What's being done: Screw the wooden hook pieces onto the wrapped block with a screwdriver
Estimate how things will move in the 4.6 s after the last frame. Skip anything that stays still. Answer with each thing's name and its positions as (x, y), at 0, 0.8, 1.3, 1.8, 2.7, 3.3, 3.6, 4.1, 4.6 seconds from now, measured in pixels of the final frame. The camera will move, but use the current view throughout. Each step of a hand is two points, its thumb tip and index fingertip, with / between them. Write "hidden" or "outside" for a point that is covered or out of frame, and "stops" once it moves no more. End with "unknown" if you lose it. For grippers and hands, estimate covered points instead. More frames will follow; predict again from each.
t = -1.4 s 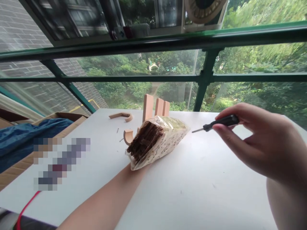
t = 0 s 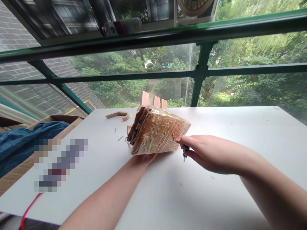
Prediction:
black-handled screwdriver: (186, 151) (189, 142) (192, 136) (193, 138) (190, 140) (193, 141) (189, 143) (189, 145) (193, 139)
wrapped block with wooden hooks: (157, 130) (170, 149) (182, 167) stops

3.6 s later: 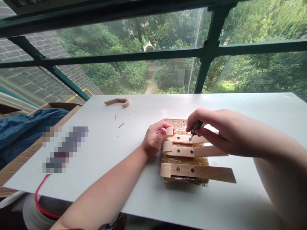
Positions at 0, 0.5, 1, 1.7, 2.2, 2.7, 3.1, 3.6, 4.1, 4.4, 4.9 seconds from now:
black-handled screwdriver: (195, 128) (194, 131) (199, 125) (200, 125) (195, 125) (196, 128) (195, 125) (198, 130) (194, 128) (195, 120) (196, 124)
right hand: (202, 134)/(192, 131) (201, 136)/(192, 133) (198, 129)/(199, 126) (192, 128)/(211, 125) (187, 127)/(192, 126) (204, 135)/(188, 131) (199, 130)/(190, 126) (194, 138)/(197, 134) (188, 137)/(186, 138) (189, 130)/(190, 135) (199, 132)/(192, 131)

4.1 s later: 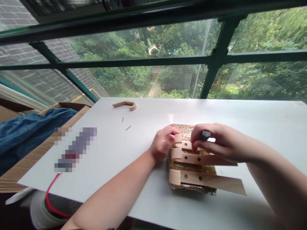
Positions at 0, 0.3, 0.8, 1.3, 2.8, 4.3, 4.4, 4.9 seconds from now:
black-handled screwdriver: (204, 137) (205, 129) (206, 132) (206, 133) (214, 142) (250, 150) (235, 149) (212, 142)
right hand: (198, 145)/(196, 146) (199, 139)/(200, 143) (209, 141)/(201, 139) (200, 140)/(205, 141) (218, 141)/(217, 140) (240, 130)/(245, 145) (226, 129)/(233, 144) (204, 126)/(207, 137)

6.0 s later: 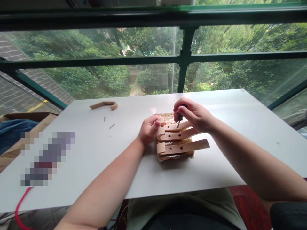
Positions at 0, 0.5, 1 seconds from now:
right hand: (178, 108)/(176, 114) (177, 106)/(180, 109) (182, 112)/(183, 112)

